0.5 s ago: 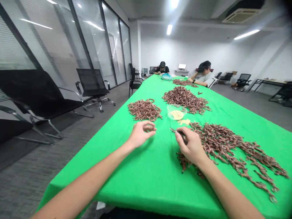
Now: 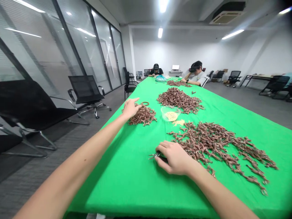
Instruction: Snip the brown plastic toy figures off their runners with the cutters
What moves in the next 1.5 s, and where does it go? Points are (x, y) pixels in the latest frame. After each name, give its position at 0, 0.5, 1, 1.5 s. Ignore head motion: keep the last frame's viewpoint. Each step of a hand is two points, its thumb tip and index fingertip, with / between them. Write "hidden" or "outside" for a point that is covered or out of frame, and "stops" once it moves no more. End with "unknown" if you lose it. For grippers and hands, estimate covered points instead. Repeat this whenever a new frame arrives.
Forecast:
black-handled cutters: (158, 156) (199, 120) (193, 123) (188, 127)
left hand: (142, 106)/(141, 100) (172, 137)/(173, 128) (169, 139)/(166, 137) (170, 137)/(171, 134)
right hand: (157, 160)/(158, 156) (197, 120)/(195, 128) (194, 121)/(193, 131) (186, 126)/(185, 130)

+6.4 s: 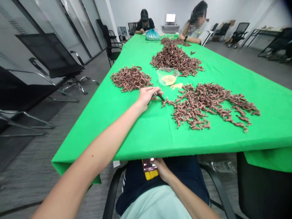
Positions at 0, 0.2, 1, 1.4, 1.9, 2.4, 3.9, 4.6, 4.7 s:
smartphone with yellow pack: (150, 167) (149, 168) (148, 171) (148, 170) (149, 170) (149, 170) (149, 170) (163, 167) (173, 168)
left hand: (160, 88)/(161, 90) (160, 87)/(161, 90) (160, 87)/(161, 90) (160, 87)/(161, 90) (157, 82)/(161, 91) (157, 82)/(159, 91) (161, 86)/(160, 94) stops
right hand: (151, 161)/(150, 156) (148, 167)/(147, 160) (149, 176)/(145, 166) (149, 176)/(147, 163) (150, 176)/(147, 166) (150, 175)/(147, 161) (153, 169)/(148, 164) (165, 154)/(161, 155) (173, 155)/(169, 155)

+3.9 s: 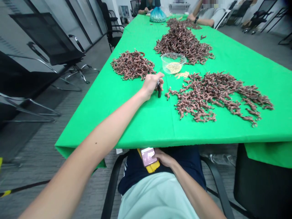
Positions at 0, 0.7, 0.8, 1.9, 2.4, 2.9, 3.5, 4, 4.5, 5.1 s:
black-handled cutters: (158, 87) (158, 88) (158, 88) (150, 85) (151, 84) (153, 84) stops
smartphone with yellow pack: (149, 158) (163, 156) (172, 158) hidden hidden hidden hidden hidden hidden hidden
left hand: (165, 73)/(163, 82) (164, 74)/(162, 82) (164, 74)/(162, 82) (157, 75)/(154, 78) (156, 75)/(155, 79) (152, 70)/(156, 78) (153, 69)/(158, 73) (153, 71)/(157, 73) (154, 72)/(157, 74) unknown
right hand: (152, 158)/(148, 153) (165, 145)/(161, 146) (173, 146)/(169, 146) unknown

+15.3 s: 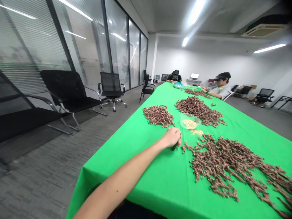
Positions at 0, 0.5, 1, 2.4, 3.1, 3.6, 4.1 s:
black-handled cutters: (176, 144) (179, 141) (180, 136) (201, 128) (203, 132) (197, 135) (197, 136)
brown plastic toy figure: (184, 148) (184, 148) (184, 148) (184, 148) (186, 141) (185, 129) (187, 131)
left hand: (180, 134)/(182, 139) (181, 134)/(183, 137) (181, 130)/(185, 133) (186, 138)/(184, 139) (191, 137)/(188, 135) (188, 129)/(188, 128) (189, 129)/(188, 131)

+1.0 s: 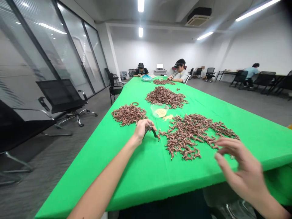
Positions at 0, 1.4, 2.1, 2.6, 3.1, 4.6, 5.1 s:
black-handled cutters: (151, 130) (166, 115) (167, 119) (163, 124) stops
brown plastic toy figure: (159, 135) (159, 135) (158, 131) (153, 122) (154, 123) stops
left hand: (150, 124)/(154, 125) (157, 129)/(157, 131) (159, 127)/(158, 126) (153, 121)/(155, 120) (153, 121)/(155, 122) (155, 124)/(158, 123) (159, 125)/(158, 120)
right hand: (209, 153)/(208, 145) (168, 111)/(163, 117) (167, 119)/(164, 120) (164, 126)/(162, 124) (164, 126)/(163, 124) (164, 126)/(163, 127) (164, 125)/(162, 127)

